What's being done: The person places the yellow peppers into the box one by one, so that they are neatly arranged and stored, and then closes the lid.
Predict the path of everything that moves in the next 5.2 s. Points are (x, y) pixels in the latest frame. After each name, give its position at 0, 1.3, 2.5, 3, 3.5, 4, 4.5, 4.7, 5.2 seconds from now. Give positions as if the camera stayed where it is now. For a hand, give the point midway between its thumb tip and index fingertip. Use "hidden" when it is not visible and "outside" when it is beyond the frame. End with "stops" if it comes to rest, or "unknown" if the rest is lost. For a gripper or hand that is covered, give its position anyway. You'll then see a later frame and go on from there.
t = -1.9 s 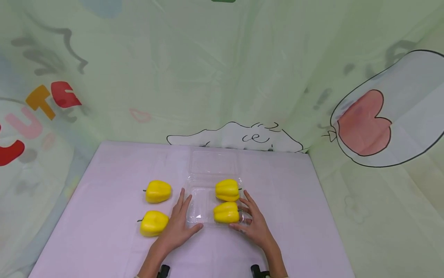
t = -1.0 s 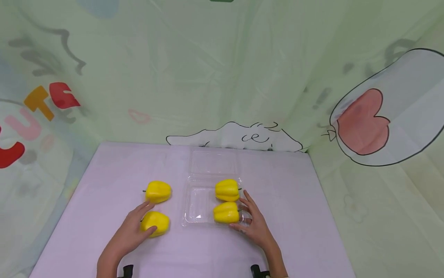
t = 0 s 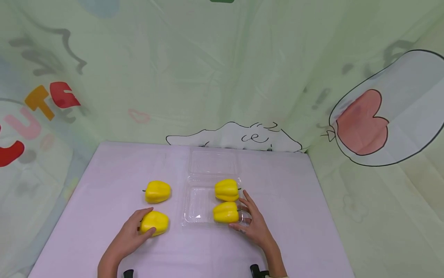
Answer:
yellow bell pepper: (155, 223) (177, 211) (198, 210) stops
left hand: (167, 218) (188, 208) (208, 207) stops

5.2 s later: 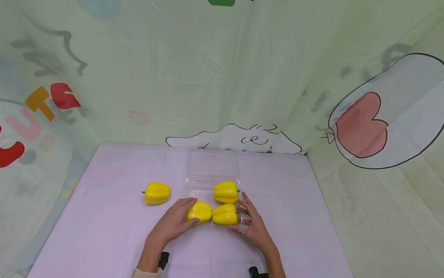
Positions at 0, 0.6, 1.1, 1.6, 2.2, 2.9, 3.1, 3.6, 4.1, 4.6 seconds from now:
left hand: (209, 209) (209, 211) (210, 209) (208, 206) (183, 191) (169, 188) stops

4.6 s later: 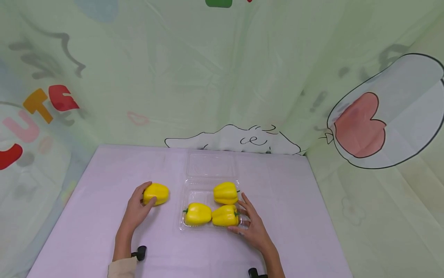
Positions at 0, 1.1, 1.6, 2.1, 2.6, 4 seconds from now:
yellow bell pepper: (157, 194) (159, 194) (165, 190) (178, 192) (189, 192) (201, 191)
left hand: (164, 189) (167, 189) (174, 187) (186, 189) (198, 190) (210, 190)

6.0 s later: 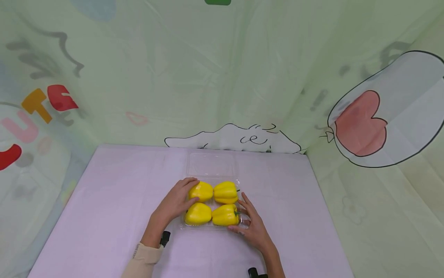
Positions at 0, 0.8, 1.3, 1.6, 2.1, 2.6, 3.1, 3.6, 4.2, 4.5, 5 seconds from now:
left hand: (210, 190) (210, 189) (210, 190) (210, 189) (210, 189) (210, 189) (210, 188) (202, 175) (194, 166) stops

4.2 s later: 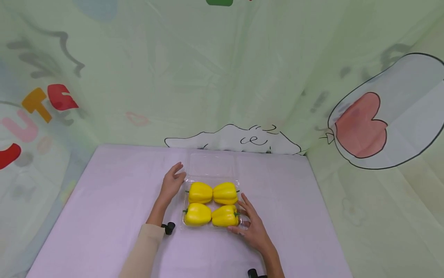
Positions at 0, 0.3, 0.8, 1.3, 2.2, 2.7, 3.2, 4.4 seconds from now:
clear plastic box lid: (212, 164) (212, 164) (212, 164) (212, 163) (213, 164) (212, 199) (212, 203) (211, 204)
left hand: (194, 167) (196, 166) (197, 168) (197, 167) (194, 176) (189, 209) (194, 218) (192, 217)
right hand: (241, 211) (241, 212) (241, 212) (241, 211) (241, 211) (243, 211) (242, 214) (253, 213)

